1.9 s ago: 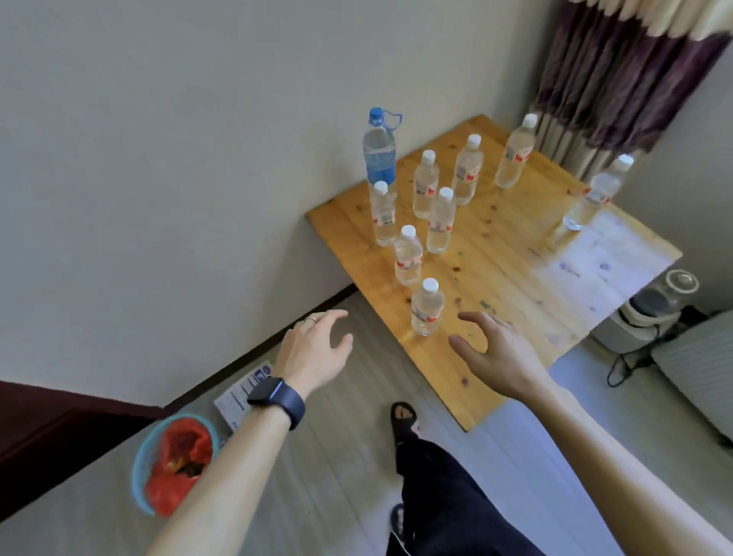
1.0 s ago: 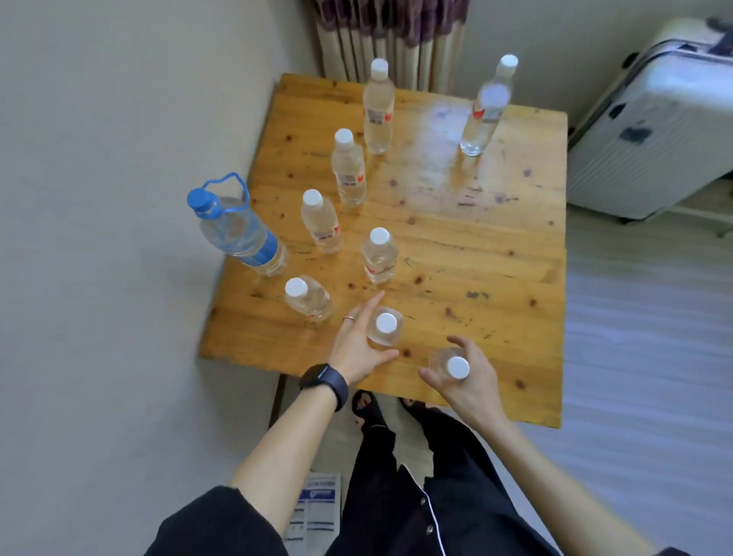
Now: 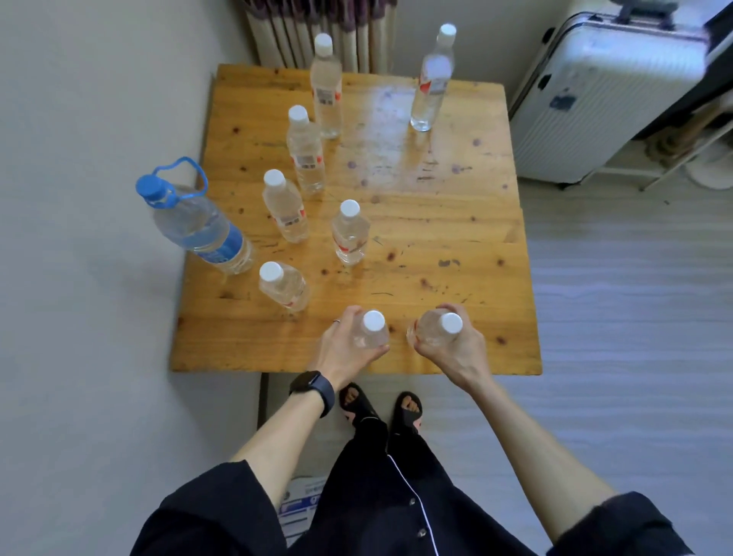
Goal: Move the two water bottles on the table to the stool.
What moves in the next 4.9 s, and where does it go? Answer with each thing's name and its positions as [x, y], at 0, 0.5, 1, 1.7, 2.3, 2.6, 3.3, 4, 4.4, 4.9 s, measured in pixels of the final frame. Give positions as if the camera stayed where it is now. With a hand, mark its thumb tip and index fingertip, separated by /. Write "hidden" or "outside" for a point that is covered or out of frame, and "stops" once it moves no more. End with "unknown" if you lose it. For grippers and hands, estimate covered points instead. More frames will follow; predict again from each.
small white-capped water bottle: [439, 327] [590, 374] outside outside outside outside outside outside outside outside
small white-capped water bottle: [371, 329] [529, 332] outside outside outside outside outside outside outside outside
left hand: [389, 347]/[364, 314] [577, 356]/[545, 305] outside outside outside outside outside outside outside outside
right hand: [410, 336]/[437, 311] [595, 397]/[623, 360] outside outside outside outside outside outside outside outside

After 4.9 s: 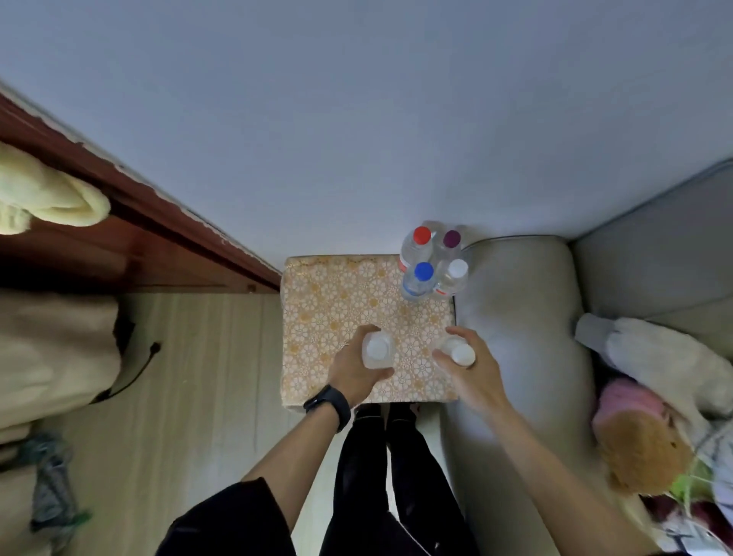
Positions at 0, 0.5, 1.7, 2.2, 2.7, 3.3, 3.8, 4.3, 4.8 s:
small white-capped water bottle: [456, 352] [435, 347] [456, 307] [457, 309] [458, 307] [458, 307] [457, 313] [457, 313] hidden
small white-capped water bottle: [377, 350] [376, 347] [419, 309] [421, 310] [421, 310] [421, 307] [425, 313] [425, 313] hidden
left hand: [396, 370]/[379, 332] [386, 366]/[377, 323] [432, 318]/[408, 292] [434, 317]/[408, 292] [440, 321]/[418, 298] [423, 323]/[417, 293] [390, 243]/[382, 201] [88, 303]/[54, 247] outside
right hand: [433, 352]/[445, 328] [420, 352]/[436, 328] [440, 306]/[456, 297] [442, 307]/[458, 299] [440, 310]/[456, 293] [440, 313]/[476, 285] [529, 228]/[526, 193] [184, 285]/[190, 225] unknown

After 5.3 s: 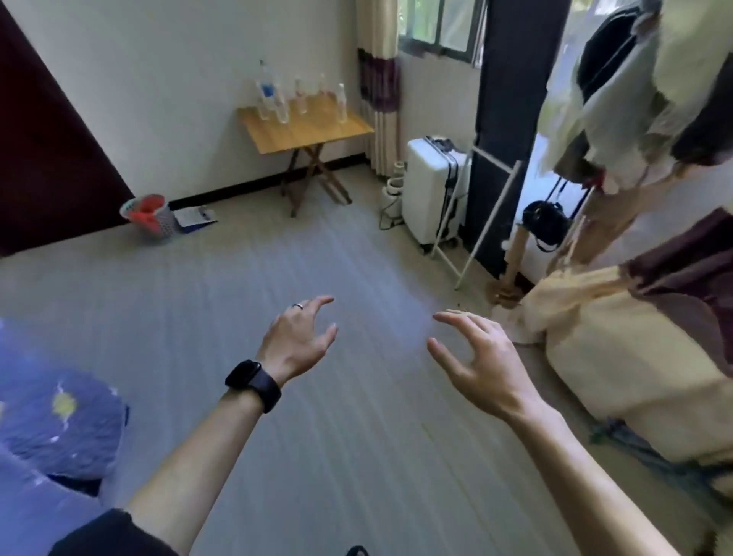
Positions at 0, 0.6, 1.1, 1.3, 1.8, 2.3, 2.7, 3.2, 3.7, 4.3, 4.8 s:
small white-capped water bottle: [282, 108] [282, 108] [282, 108] [282, 108] [282, 108] [282, 108] [282, 108] [282, 108] [280, 107] [305, 109] [311, 113]
small white-capped water bottle: [341, 103] [341, 103] [341, 103] [341, 103] [341, 103] [341, 103] [341, 103] [341, 103] [343, 101] [329, 107] [329, 112]
left hand: [335, 326]/[330, 298] [328, 194]/[321, 181] [288, 124]/[281, 113] [285, 106]/[279, 98] [296, 91]/[293, 86] [297, 84]/[295, 82] [305, 72]/[304, 72] [299, 84]/[294, 86] [288, 91]/[274, 93] [307, 94]/[305, 94] [315, 97]/[310, 96]
right hand: [430, 344]/[434, 315] [378, 188]/[377, 179] [345, 115]/[346, 109] [336, 95]/[336, 89] [334, 80]/[335, 78] [328, 70]/[330, 71] [333, 62]/[336, 65] [333, 81]/[349, 86] [331, 86]/[337, 89] [322, 94]/[324, 91] [317, 92]/[329, 100]

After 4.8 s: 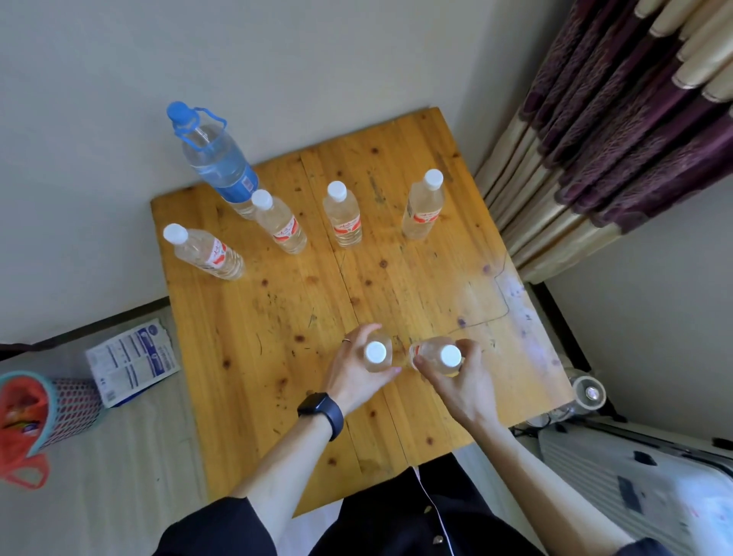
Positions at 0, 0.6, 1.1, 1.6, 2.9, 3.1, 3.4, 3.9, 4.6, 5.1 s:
small white-capped water bottle: [376, 352] [382, 357] [520, 456] outside hidden hidden hidden hidden hidden hidden
small white-capped water bottle: [438, 355] [431, 361] [589, 520] outside hidden hidden hidden hidden hidden hidden
left hand: [403, 369]/[382, 326] [400, 378]/[387, 336] [537, 500]/[551, 448] outside unknown
right hand: [415, 361]/[453, 347] [410, 359]/[441, 342] [587, 520]/[625, 525] outside unknown

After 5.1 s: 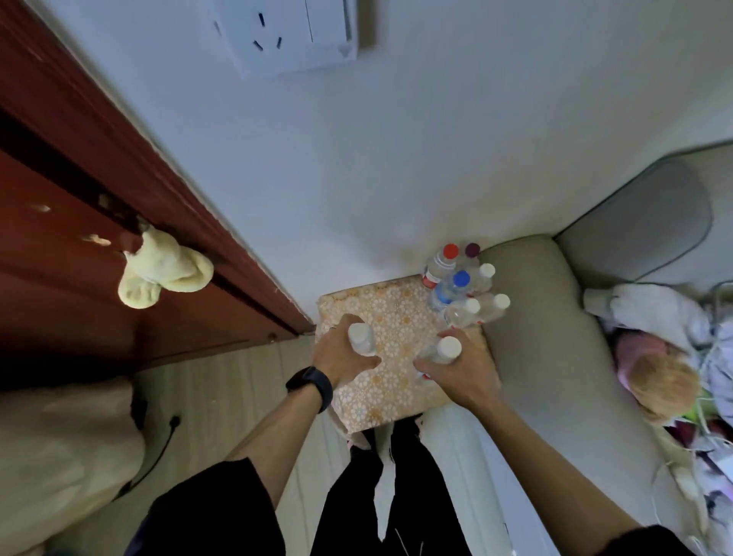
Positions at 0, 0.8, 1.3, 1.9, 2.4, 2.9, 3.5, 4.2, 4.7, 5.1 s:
small white-capped water bottle: [361, 340] [372, 332] [379, 311] [391, 268] [394, 267] [395, 268] [394, 276] hidden hidden hidden
small white-capped water bottle: [438, 357] [417, 335] [420, 316] [414, 264] [416, 263] [418, 264] [422, 269] hidden hidden hidden
left hand: [384, 357]/[363, 325] [391, 351]/[359, 319] [390, 328]/[370, 303] [407, 277]/[380, 266] [401, 282]/[380, 265] [385, 290]/[375, 261] [343, 349]/[334, 314] outside unknown
right hand: [416, 363]/[435, 346] [400, 342]/[424, 324] [412, 314]/[422, 303] [407, 263]/[417, 249] [409, 264]/[423, 249] [419, 274]/[426, 245] [410, 372]/[405, 364] [147, 547]/[151, 521] unknown

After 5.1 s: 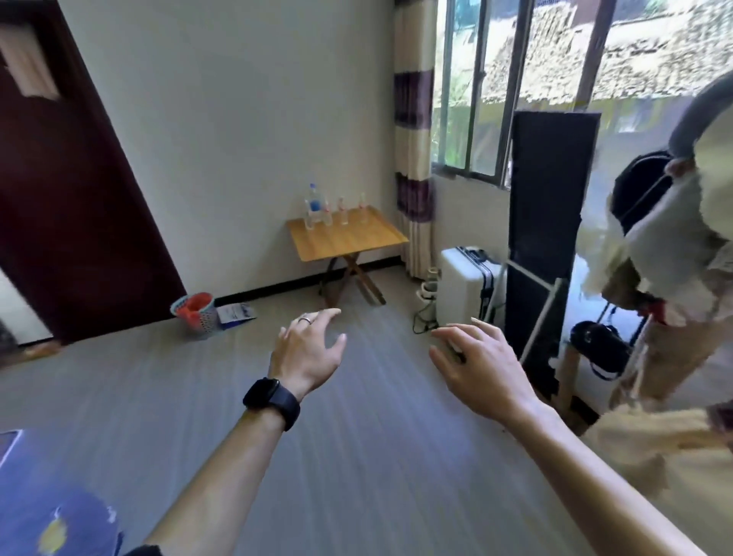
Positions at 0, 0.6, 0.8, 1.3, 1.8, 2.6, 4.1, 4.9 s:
small white-capped water bottle: [308, 216] [308, 216] [308, 216] [308, 216] [308, 216] [308, 216] [313, 227] [314, 230]
left hand: [343, 335]/[338, 312] [322, 195]/[317, 183] [312, 186]/[306, 176] [303, 171]/[300, 165] [308, 172]/[307, 170] [304, 176]/[303, 176] [311, 211]/[314, 211] [318, 213]/[311, 214]
right hand: [431, 349]/[432, 332] [387, 192]/[389, 183] [366, 185]/[367, 179] [343, 165]/[345, 161] [333, 165]/[336, 163] [320, 171]/[322, 171] [323, 208]/[325, 208] [319, 211]/[327, 212]

